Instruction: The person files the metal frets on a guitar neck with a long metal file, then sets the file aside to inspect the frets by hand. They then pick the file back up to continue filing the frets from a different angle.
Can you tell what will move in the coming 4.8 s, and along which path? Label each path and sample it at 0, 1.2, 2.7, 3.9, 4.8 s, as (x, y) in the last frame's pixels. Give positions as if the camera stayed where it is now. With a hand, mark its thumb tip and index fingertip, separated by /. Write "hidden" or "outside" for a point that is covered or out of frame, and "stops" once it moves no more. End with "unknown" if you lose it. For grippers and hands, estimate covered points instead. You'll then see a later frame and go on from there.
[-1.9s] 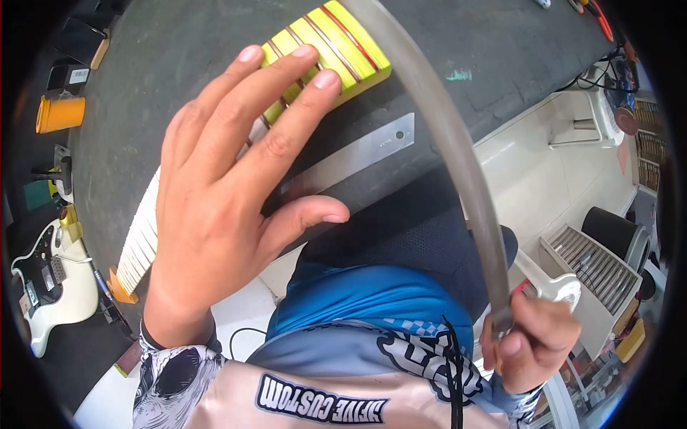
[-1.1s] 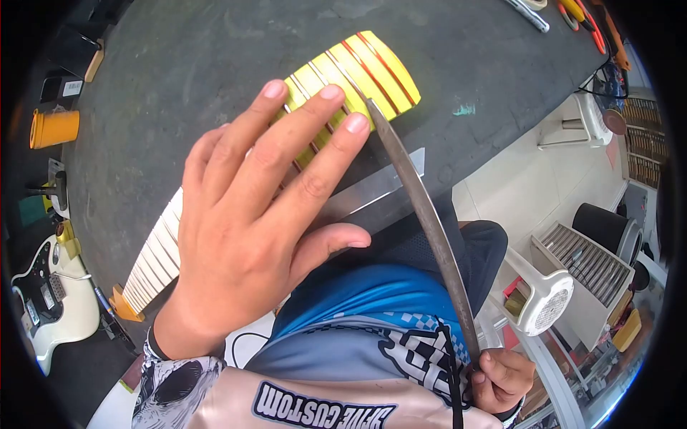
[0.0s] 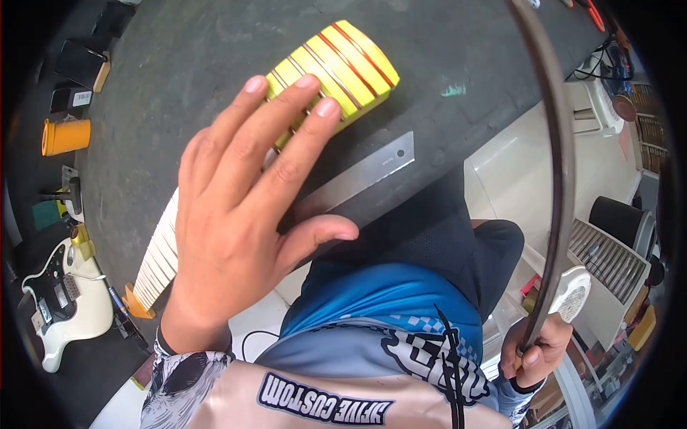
long metal file: (562, 150) (431, 192) (346, 92) (378, 133) (349, 86)
left hand: (352, 234)/(323, 106) (349, 228)/(333, 122) (350, 233)/(336, 129) (354, 235)/(332, 116) (350, 235)/(332, 125)
right hand: (527, 359)/(528, 309) (491, 348)/(491, 332) (441, 230)/(409, 167) (470, 291)/(458, 251) (448, 228)/(419, 172)

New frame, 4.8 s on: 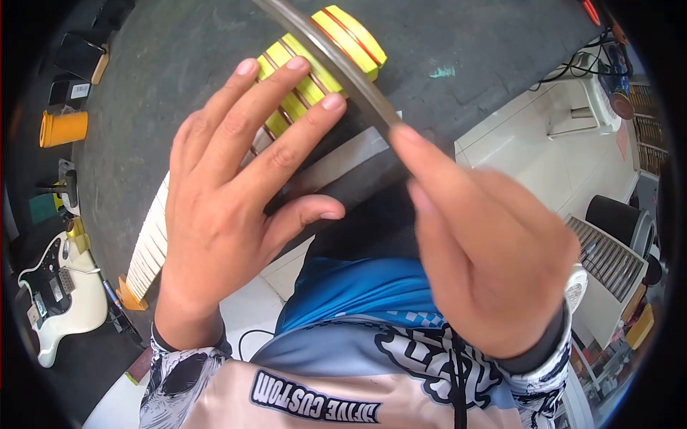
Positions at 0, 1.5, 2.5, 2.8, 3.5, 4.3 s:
long metal file: (338, 62) (377, 111) (418, 186) (364, 99) (408, 161) (455, 177)
guitar neck with yellow tape: (261, 137) (242, 125) (248, 117) (247, 118) (252, 119) (249, 114)
left hand: (339, 215)/(322, 104) (336, 205)/(314, 88) stops
right hand: (439, 205)/(408, 143) (477, 329)/(462, 272) (492, 366)/(488, 337) (476, 301)/(460, 240) (495, 353)/(488, 317) (512, 361)/(514, 329)

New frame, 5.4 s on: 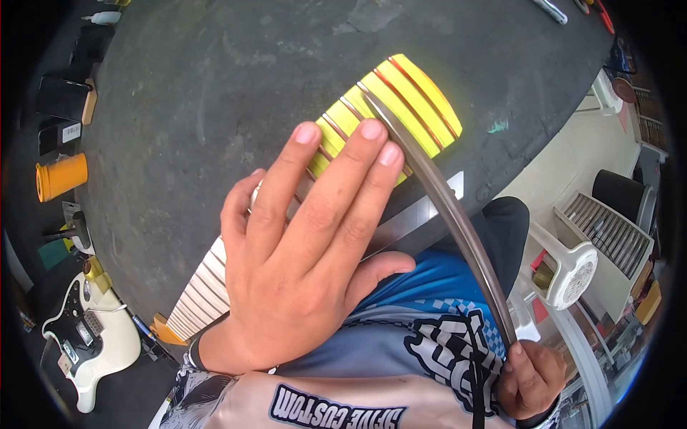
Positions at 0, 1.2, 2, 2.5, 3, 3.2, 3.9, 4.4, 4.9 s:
long metal file: (451, 209) (451, 213) (446, 203) (449, 209) (414, 161) (452, 221) (600, 187) (536, 220) (534, 214)
guitar neck with yellow tape: (304, 184) (304, 183) hidden hidden hidden hidden (305, 178) (316, 223) (307, 207)
right hand: (515, 362)/(514, 343) (527, 360)/(527, 338) (528, 359)/(527, 335) (528, 356)/(524, 335) (513, 322)/(509, 290) (525, 364)/(524, 343) (571, 321)/(577, 285) (531, 249)/(531, 238) (533, 237)/(532, 226)

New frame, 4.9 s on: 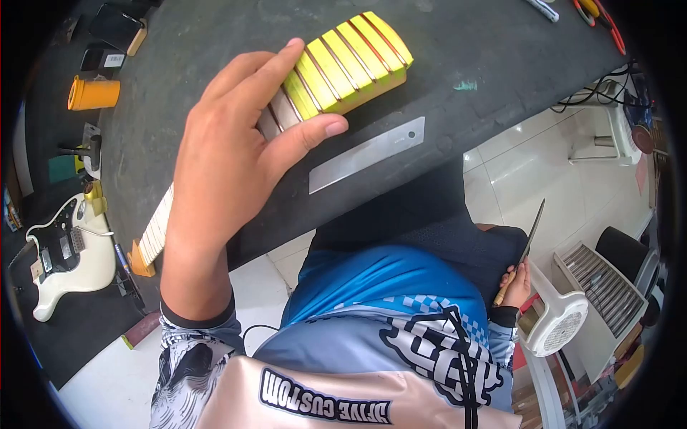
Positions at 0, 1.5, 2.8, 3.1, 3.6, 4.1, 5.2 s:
long metal file: (529, 241) (527, 236) hidden hidden (523, 225) (522, 228) (566, 243)
guitar neck with yellow tape: (275, 116) (280, 116) (281, 110) (280, 112) (281, 115) (279, 117) (258, 136)
left hand: (329, 128)/(300, 46) (328, 138)/(303, 46) (333, 145)/(303, 46) (329, 145)/(301, 44) (328, 150)/(298, 45) (327, 148)/(296, 45) (335, 149)/(312, 49)

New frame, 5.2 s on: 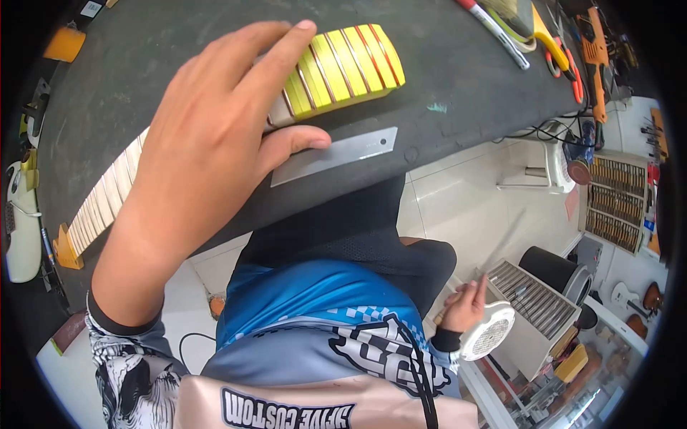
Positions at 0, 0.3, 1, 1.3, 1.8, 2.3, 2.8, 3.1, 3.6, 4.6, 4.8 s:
long metal file: (496, 255) (556, 221) (424, 201) (423, 209) (408, 150) (401, 143) (406, 161) (391, 102) (414, 182) (386, 91) (416, 120)
guitar neck with yellow tape: (231, 113) (238, 116) (263, 115) (264, 115) (264, 116) (261, 116) (266, 110) stops
left hand: (305, 142)/(317, 37) (319, 182)/(355, 93) (340, 188)/(367, 111) unknown
right hand: (473, 283)/(484, 272) (491, 333)/(514, 310) (440, 350)/(450, 324) (439, 352)/(447, 329) (437, 304)/(444, 262) (432, 271)/(431, 224) (431, 310)/(436, 273) (427, 210)/(423, 157) (434, 331)/(442, 306) (422, 195)/(408, 141) (444, 224)/(440, 178)

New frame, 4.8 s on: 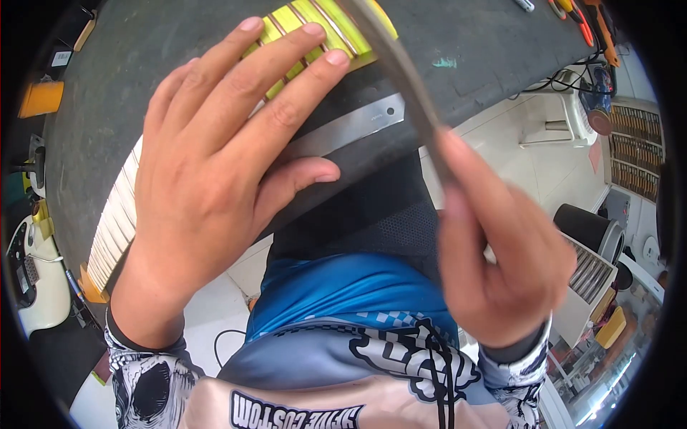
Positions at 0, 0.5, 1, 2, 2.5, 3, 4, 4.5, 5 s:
long metal file: (403, 73) (423, 171) (414, 161) (433, 155) (401, 179) (381, 135) (387, 172) (373, 118) (465, 112)
guitar neck with yellow tape: (225, 101) (222, 105) (230, 103) (234, 97) (231, 101) (233, 91) (228, 101) (235, 93) (237, 92)
left hand: (323, 169)/(329, 60) (315, 167)/(323, 60) (323, 168)/(330, 63) (322, 167)/(331, 58) (320, 167)/(323, 55) (324, 173)/(318, 49) (319, 170)/(320, 52) (321, 176)/(314, 49) (323, 175)/(315, 47)
right hand: (463, 197)/(447, 140) (466, 332)/(473, 313) (464, 326)/(469, 300) (472, 329)/(479, 304) (467, 343)/(471, 315) (457, 310)/(456, 267) (453, 341)/(458, 314) (444, 282)/(443, 233) (502, 239)/(499, 177)

